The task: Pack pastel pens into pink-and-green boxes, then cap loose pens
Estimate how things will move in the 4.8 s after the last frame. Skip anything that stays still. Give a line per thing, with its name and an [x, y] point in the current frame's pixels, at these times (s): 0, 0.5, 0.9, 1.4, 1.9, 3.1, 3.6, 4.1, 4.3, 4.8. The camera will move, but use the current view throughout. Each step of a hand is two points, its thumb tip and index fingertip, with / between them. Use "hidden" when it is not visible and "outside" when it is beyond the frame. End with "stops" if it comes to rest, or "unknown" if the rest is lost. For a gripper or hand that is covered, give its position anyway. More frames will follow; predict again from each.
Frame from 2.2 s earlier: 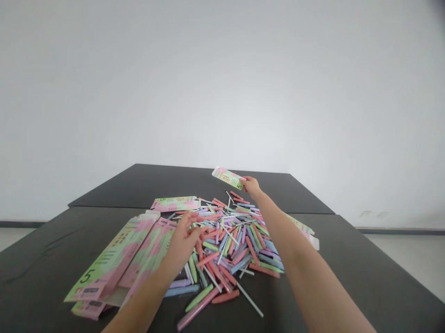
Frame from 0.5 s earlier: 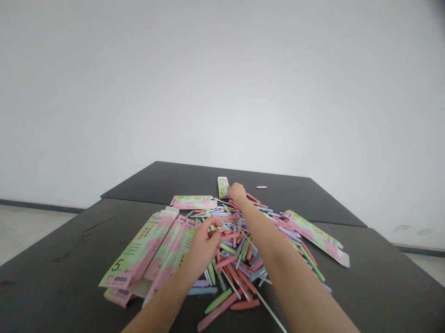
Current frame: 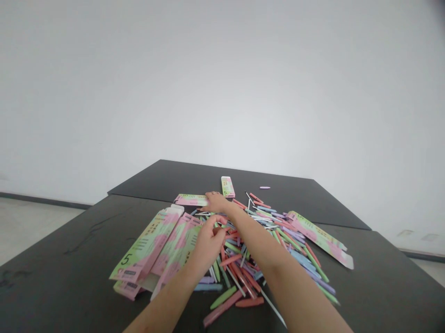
pink-and-green pen box: [195, 200] [205, 190] [248, 212] [254, 220] [255, 211] [280, 225] [287, 226] [281, 223] [279, 220] [286, 220]
left hand: [223, 233]/[225, 225] [223, 225]/[221, 221] [214, 215]/[202, 196] [230, 227]/[217, 201] [226, 221]/[215, 210] [244, 250]/[240, 218] [242, 248]/[239, 225] [248, 251]/[247, 236] [251, 252]/[251, 244] [248, 248]/[251, 253]
right hand: [201, 212]/[205, 197] [217, 204]/[219, 184] [260, 227]/[261, 198] [264, 227]/[264, 201] [270, 217]/[283, 190] [263, 227]/[257, 206] [262, 245]/[253, 215] [267, 234]/[251, 214] stops

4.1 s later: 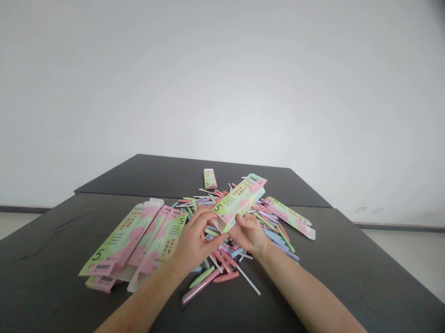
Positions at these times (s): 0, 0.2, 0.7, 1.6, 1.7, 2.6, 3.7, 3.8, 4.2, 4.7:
pink-and-green pen box: [239, 201] [238, 199] [245, 198] [248, 199] [250, 201] [245, 204] [243, 205] [243, 205] [242, 204] [239, 206]
left hand: [222, 234]/[220, 221] [224, 235]/[224, 227] [222, 232]/[225, 235] [226, 231]/[222, 235] [227, 232]/[222, 235] [221, 235]/[230, 228] [219, 241]/[230, 235] [219, 241]/[231, 235] [221, 240]/[232, 235] [227, 246]/[235, 242]
right hand: [237, 216]/[225, 200] [237, 214]/[225, 200] [238, 215]/[227, 200] [243, 216]/[228, 203] [245, 214]/[230, 202] [247, 203]/[232, 204] [242, 204]/[227, 205] [241, 205]/[227, 205] [240, 208]/[226, 207] [236, 209]/[225, 208]

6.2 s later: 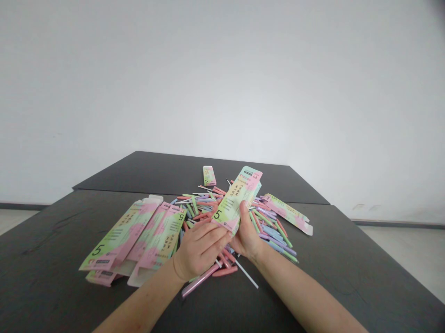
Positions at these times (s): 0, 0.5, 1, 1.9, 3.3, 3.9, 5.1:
pink-and-green pen box: [238, 200] [239, 197] [236, 199] [204, 212] [189, 203] [186, 202] [189, 203]
left hand: [222, 245]/[233, 238] [224, 244]/[234, 238] [224, 238]/[230, 235] [200, 219]/[219, 209] [187, 210]/[204, 192] [177, 203]/[199, 197] [184, 206]/[208, 203]

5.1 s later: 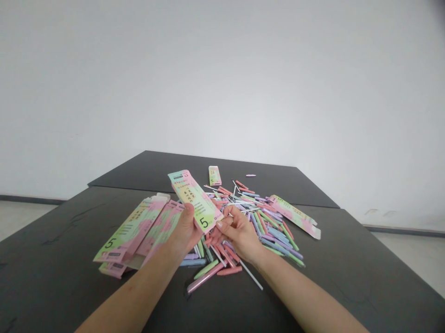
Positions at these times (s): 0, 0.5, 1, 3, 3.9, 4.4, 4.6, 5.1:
pink-and-green pen box: [195, 202] [200, 200] [205, 193] hidden [221, 173] stops
left hand: [190, 204]/[214, 202] [194, 198]/[214, 198] [205, 198]/[216, 200] [214, 215]/[214, 217] [215, 215]/[215, 217] stops
right hand: [219, 223]/[226, 218] [214, 227]/[226, 221] [217, 203]/[217, 207] unknown

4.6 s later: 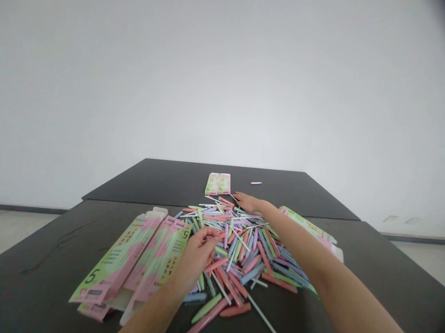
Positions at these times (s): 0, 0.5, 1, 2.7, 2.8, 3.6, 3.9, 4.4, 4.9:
pink-and-green pen box: [119, 256] [119, 256] [119, 256] [116, 261] [115, 261] [182, 234] [215, 241] [209, 251] [191, 241]
left hand: [220, 236]/[219, 238] [220, 234]/[218, 239] [219, 235]/[218, 239] [156, 240]/[136, 225] [152, 239]/[134, 226] [198, 215]/[184, 201] [219, 218]/[217, 206] [199, 240]/[230, 224] [189, 243]/[214, 221]

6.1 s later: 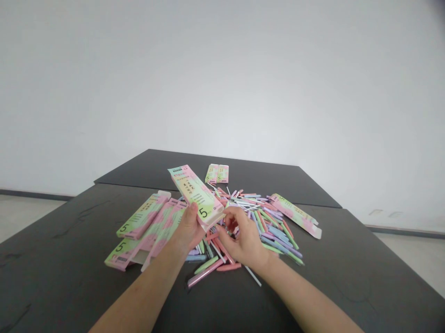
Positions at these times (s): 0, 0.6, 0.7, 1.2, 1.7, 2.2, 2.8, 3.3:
left hand: [197, 201]/[213, 191] [205, 208]/[215, 195] [208, 210]/[218, 198] [212, 213]/[220, 196] [209, 212]/[219, 197] [199, 207]/[216, 193] [207, 213]/[219, 196] [205, 212]/[222, 205]
right hand: [220, 229]/[223, 215] [217, 230]/[224, 222] [219, 227]/[226, 223] [224, 222]/[226, 222] [219, 228]/[225, 223] [225, 218]/[226, 215] [223, 215]/[229, 217] [219, 225]/[228, 211]

